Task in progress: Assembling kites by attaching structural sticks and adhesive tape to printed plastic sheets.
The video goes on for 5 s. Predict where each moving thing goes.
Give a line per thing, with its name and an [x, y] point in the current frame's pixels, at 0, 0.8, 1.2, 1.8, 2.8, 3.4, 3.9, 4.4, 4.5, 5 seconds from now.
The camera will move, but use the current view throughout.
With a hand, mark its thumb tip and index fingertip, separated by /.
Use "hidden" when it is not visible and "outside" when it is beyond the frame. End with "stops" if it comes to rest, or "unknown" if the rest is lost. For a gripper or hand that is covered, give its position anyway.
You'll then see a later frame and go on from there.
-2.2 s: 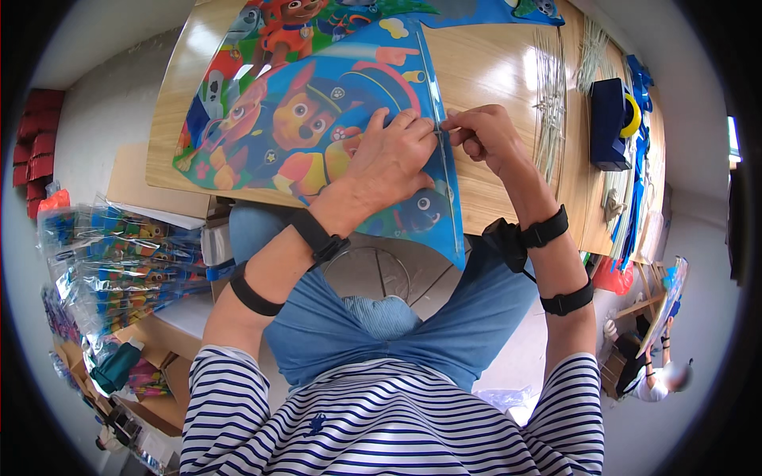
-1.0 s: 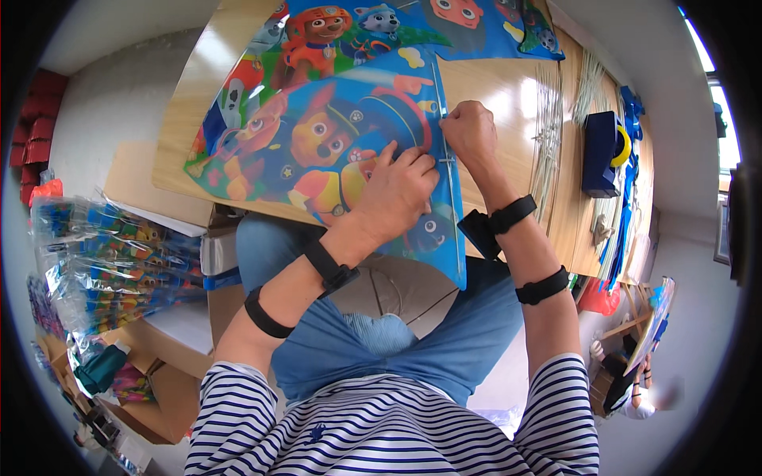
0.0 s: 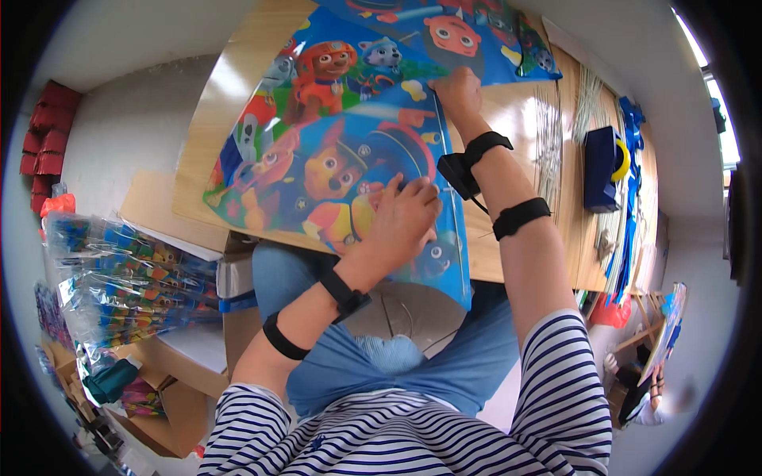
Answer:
blue cartoon-printed kite sheet: [342, 174] [344, 174] [340, 166] [337, 179] [401, 150] [425, 58] [431, 51] [388, 38] [439, 47] [364, 112]
left hand: [428, 235]/[436, 206] [424, 229]/[423, 211] [412, 220]/[412, 195] [298, 186]/[274, 167] [232, 149]/[228, 135] [398, 239]/[401, 233] [295, 39]/outside unknown
right hand: [434, 86]/[449, 84] [449, 220]/[456, 223] [454, 305]/[457, 305] [450, 269]/[465, 268] [634, 184]/[637, 180] [606, 20]/[602, 13] [623, 40]/[612, 28] unknown

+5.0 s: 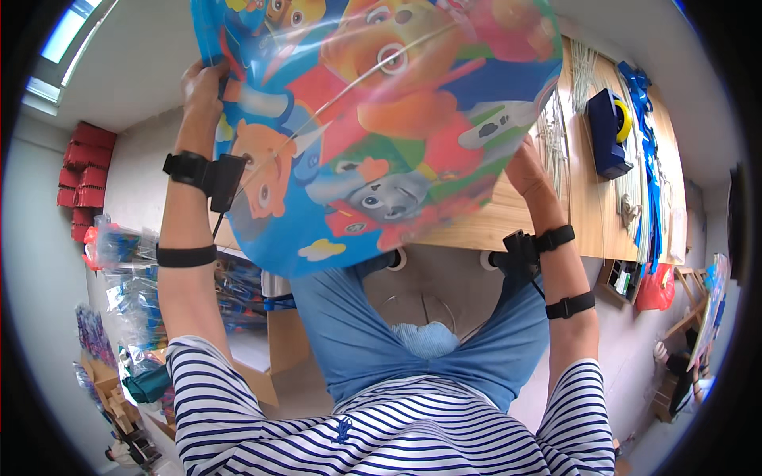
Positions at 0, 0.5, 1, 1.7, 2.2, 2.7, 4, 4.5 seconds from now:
blue cartoon-printed kite sheet: [375, 113] [372, 126] [364, 129] [388, 128] [392, 131] [389, 139] stops
thin white stick with connector: hidden hidden hidden hidden hidden [565, 143] [433, 201] [438, 204]
left hand: [227, 59]/[226, 54] [244, 89]/[245, 89] [245, 105]/[244, 100] [362, 185]/[346, 133] [369, 208]/[360, 153] [361, 202]/[350, 168] [421, 200]/[422, 199] [426, 202]/[427, 203]
right hand: [493, 131]/[484, 116] [545, 143]/[497, 142] [505, 171]/[510, 170] [515, 191]/[526, 198] [570, 198]/[570, 199] [562, 190]/[561, 187] [519, 232]/[523, 224] [522, 241]/[526, 232]

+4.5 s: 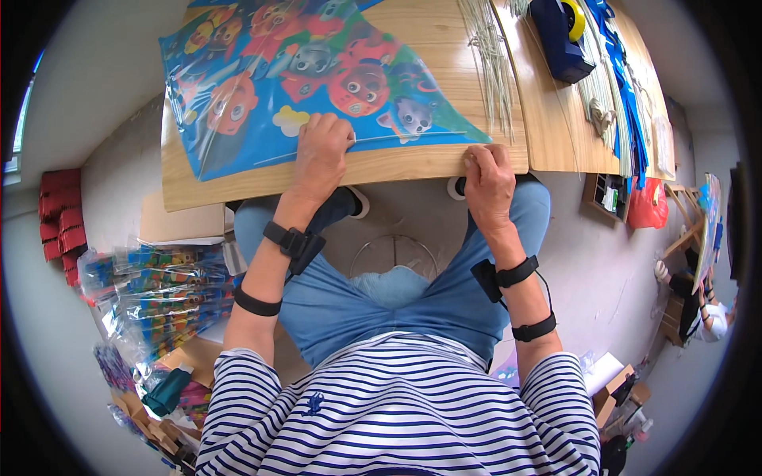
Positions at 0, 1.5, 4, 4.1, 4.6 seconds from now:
right hand: [472, 162]/[473, 150] [441, 164]/[454, 133] unknown

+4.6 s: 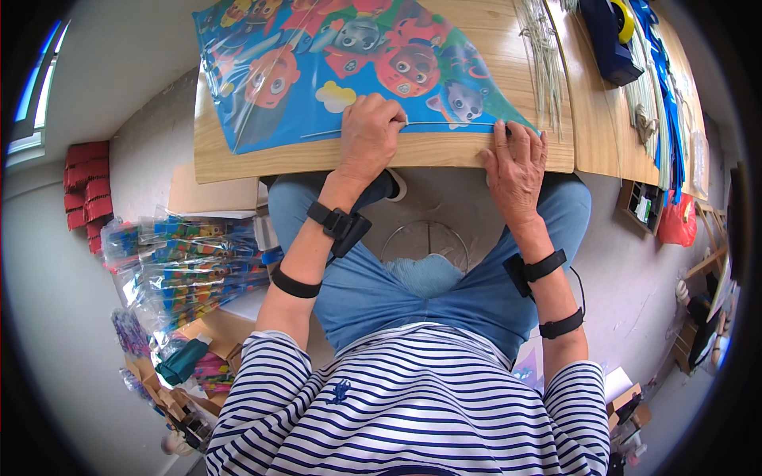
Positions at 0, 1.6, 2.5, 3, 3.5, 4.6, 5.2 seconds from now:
thin white plain stick: hidden hidden hidden [558, 50] [535, 103] [550, 184] [540, 161]
left hand: [400, 122]/[400, 123] [399, 124]/[400, 124] [393, 145]/[392, 135] [403, 162]/[400, 155] [496, 102]/[495, 82] [503, 130]/[498, 134] [517, 147]/[512, 152]
right hand: [486, 153]/[501, 123] [514, 154]/[531, 130] [564, 97]/[567, 94] [555, 73]/[556, 71] [555, 182]/[552, 186] [583, 205]/[573, 194] [620, 51]/[618, 54]

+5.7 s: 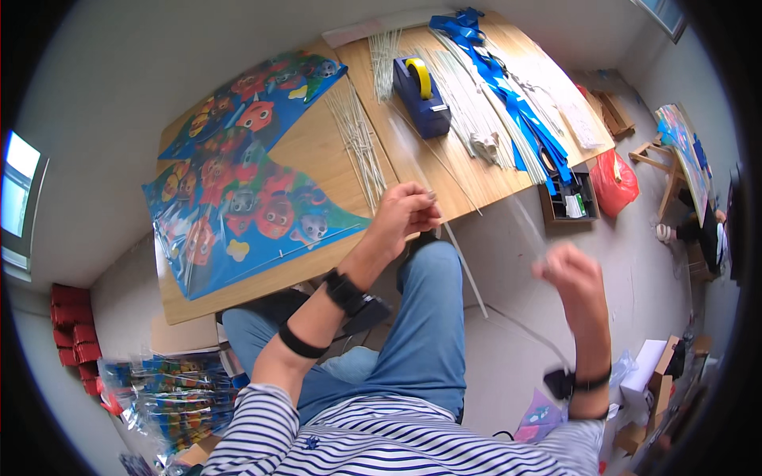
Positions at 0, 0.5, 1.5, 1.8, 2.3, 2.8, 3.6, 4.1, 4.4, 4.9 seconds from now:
thin white plain stick: [441, 220] [504, 226] [425, 174] [432, 182] [432, 182] [432, 182] hidden hidden hidden hidden
strip of clear adhesive tape: [506, 200] [512, 239] [488, 225] [488, 221] [491, 229] [411, 258] [234, 310] [247, 290] [263, 268] [291, 254]
left hand: [431, 194]/[429, 197] [481, 196]/[481, 199] [404, 145]/[401, 149] [444, 116]/[443, 123] [454, 126]/[449, 123] [282, 192]/[275, 193] [141, 315]/[141, 315] [169, 304]/[161, 296] [188, 292]/[181, 286] [214, 282]/[207, 277]
right hand: [552, 266]/[549, 271] [538, 310]/[536, 316] [522, 318]/[522, 319] [517, 318]/[518, 320] [515, 330]/[517, 330] [498, 315]/[500, 315] [404, 282]/[396, 266] [372, 238]/[375, 233] [368, 215]/[368, 207] [390, 204]/[390, 201]

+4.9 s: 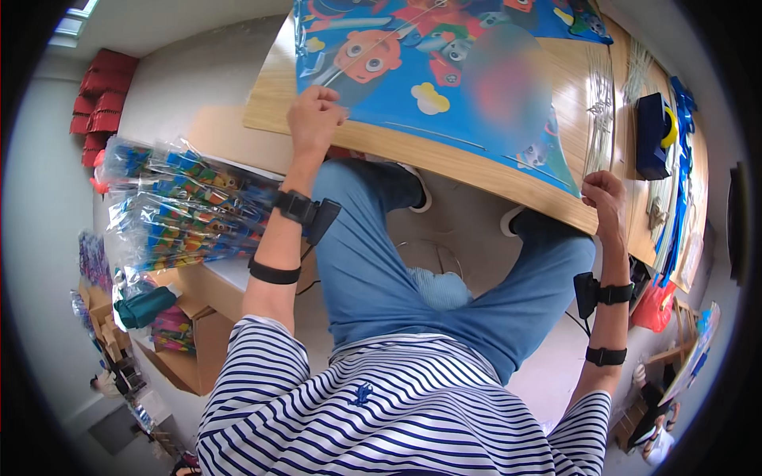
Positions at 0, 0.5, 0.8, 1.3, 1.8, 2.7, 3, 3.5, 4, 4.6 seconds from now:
strip of clear adhesive tape: [476, 149] [476, 149] [488, 152] [500, 156] [500, 157] [479, 148] [475, 146] [466, 142] stops
left hand: [342, 110]/[335, 99] [352, 108]/[344, 96] [361, 100]/[353, 87] [378, 109]/[372, 94] [379, 108]/[373, 93] [352, 99]/[345, 84] [346, 103]/[338, 87] [328, 94]/[320, 79] [328, 94]/[321, 81] [333, 101]/[327, 85]
right hand: [586, 186]/[585, 182] [588, 190]/[587, 186] [603, 192]/[602, 188] [613, 197]/[612, 193] [612, 198]/[612, 193] [589, 192]/[591, 186] [580, 187]/[580, 187] [576, 174]/[575, 175] [575, 173]/[575, 172] [583, 177]/[584, 175]

